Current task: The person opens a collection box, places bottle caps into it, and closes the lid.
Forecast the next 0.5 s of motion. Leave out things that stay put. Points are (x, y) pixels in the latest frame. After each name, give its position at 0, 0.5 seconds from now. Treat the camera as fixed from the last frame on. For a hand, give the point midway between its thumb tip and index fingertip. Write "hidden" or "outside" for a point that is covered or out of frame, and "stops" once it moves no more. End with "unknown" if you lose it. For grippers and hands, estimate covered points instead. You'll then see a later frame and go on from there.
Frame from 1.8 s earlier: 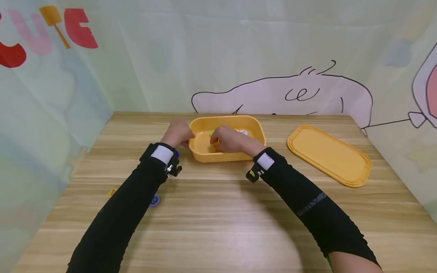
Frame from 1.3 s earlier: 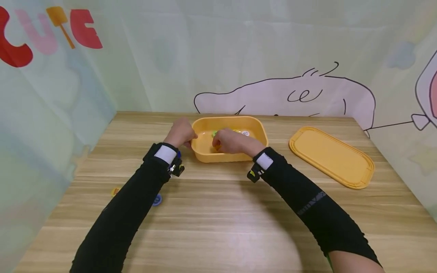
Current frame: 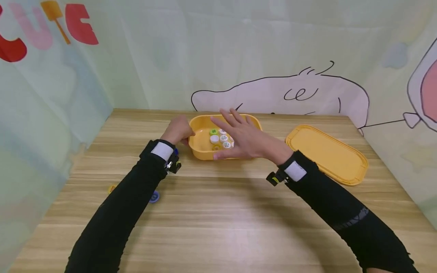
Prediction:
right hand: (218, 137) (224, 159)

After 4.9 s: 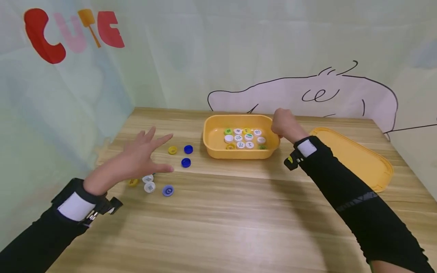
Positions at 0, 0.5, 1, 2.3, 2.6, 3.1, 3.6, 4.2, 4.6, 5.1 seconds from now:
light blue bottle cap: (168, 190) (168, 190) (168, 190) hidden (176, 187) (212, 124) hidden hidden hidden (224, 132)
left hand: (178, 152) (188, 192) (193, 199) (180, 192) (185, 184) (219, 129) (233, 123) (233, 128) (233, 129) (231, 123)

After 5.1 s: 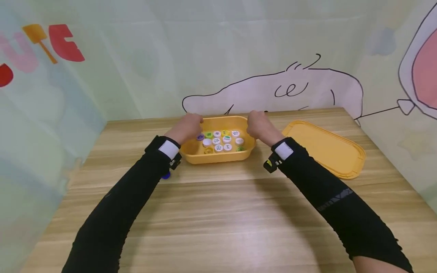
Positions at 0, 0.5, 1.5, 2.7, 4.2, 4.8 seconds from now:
dark blue bottle cap: (166, 175) (166, 175) (166, 175) (163, 165) (200, 145) (200, 145)
left hand: (207, 127) (188, 137) (177, 175) (175, 167) (206, 144) (208, 142)

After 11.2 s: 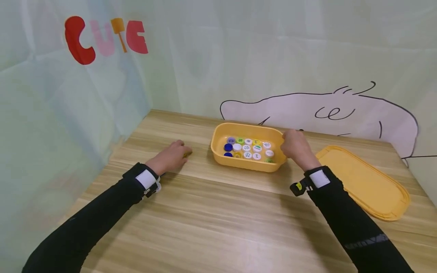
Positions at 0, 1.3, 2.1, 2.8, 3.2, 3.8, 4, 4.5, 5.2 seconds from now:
yellow bottle cap: (140, 179) (140, 179) (140, 179) (140, 179) (140, 179) (140, 179) (140, 179) (140, 179) (141, 169)
left hand: (194, 155) (239, 136) (237, 140) (237, 137) (219, 125) (168, 157) (156, 168) (151, 176) (151, 171)

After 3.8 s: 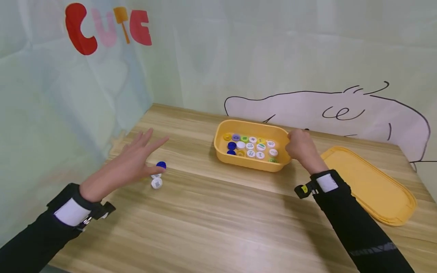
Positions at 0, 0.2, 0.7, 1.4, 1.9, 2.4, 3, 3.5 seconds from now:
yellow bottle cap: (141, 176) (141, 176) (141, 176) (143, 166) (198, 130) hidden hidden hidden
left hand: (172, 154) (159, 165) (153, 174) (154, 168) (206, 133) (241, 140) stops

